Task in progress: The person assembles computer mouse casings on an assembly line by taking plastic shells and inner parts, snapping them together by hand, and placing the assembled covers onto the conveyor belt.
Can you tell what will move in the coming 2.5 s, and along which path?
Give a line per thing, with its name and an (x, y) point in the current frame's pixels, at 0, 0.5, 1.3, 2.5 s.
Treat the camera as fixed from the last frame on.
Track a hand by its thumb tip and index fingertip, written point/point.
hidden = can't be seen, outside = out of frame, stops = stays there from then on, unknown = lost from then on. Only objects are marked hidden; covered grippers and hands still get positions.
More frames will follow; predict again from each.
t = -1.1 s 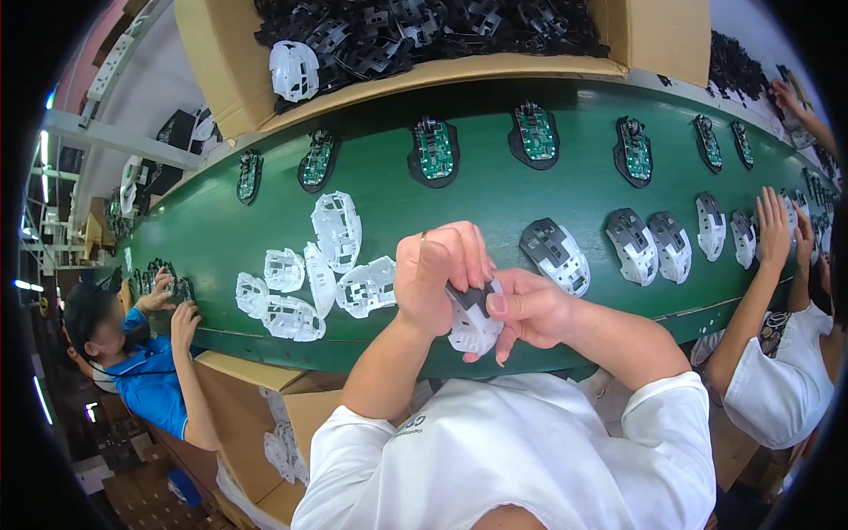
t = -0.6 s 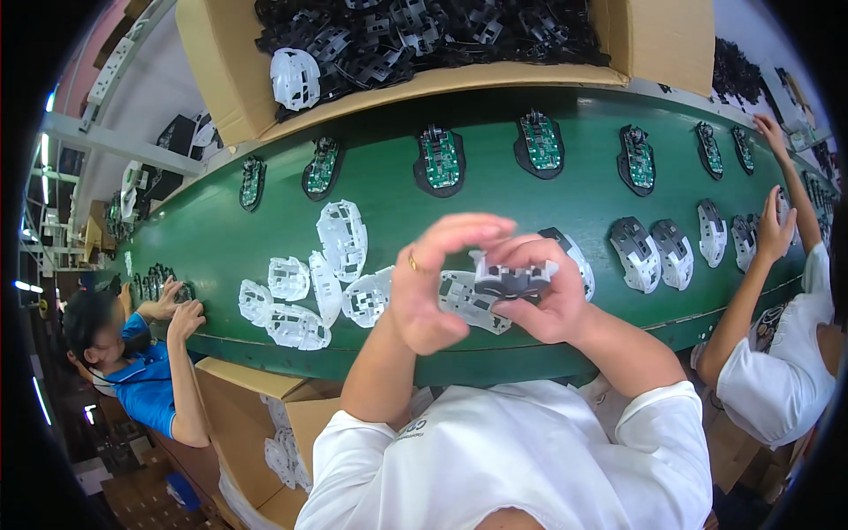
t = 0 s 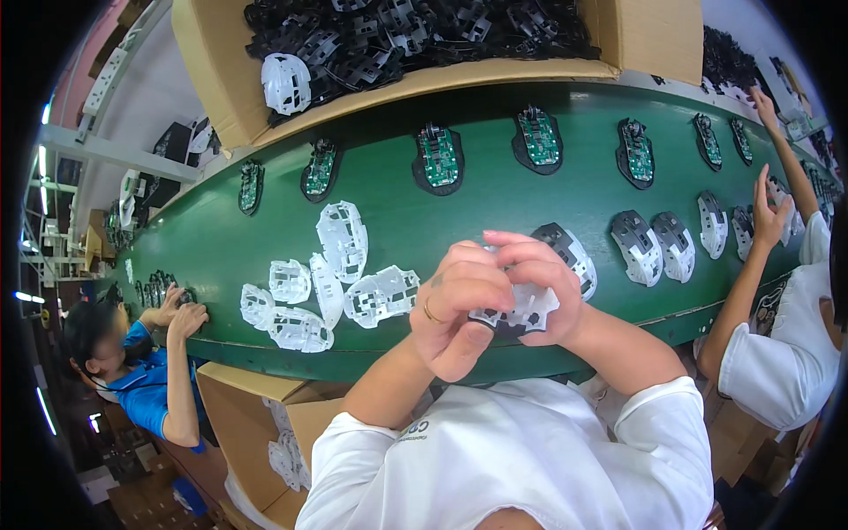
white mouse cover with black insert: (517, 309) (499, 315) (494, 243) (494, 267)
white plastic mouse shell: hidden hidden (477, 308) (434, 217)
left hand: (493, 327)/(507, 300) (504, 339)/(496, 298) (473, 334)/(478, 299) (377, 192)/(441, 168)
right hand: (502, 337)/(507, 273) (487, 301)/(499, 269) (499, 252)/(512, 214) (493, 21)/(495, 5)

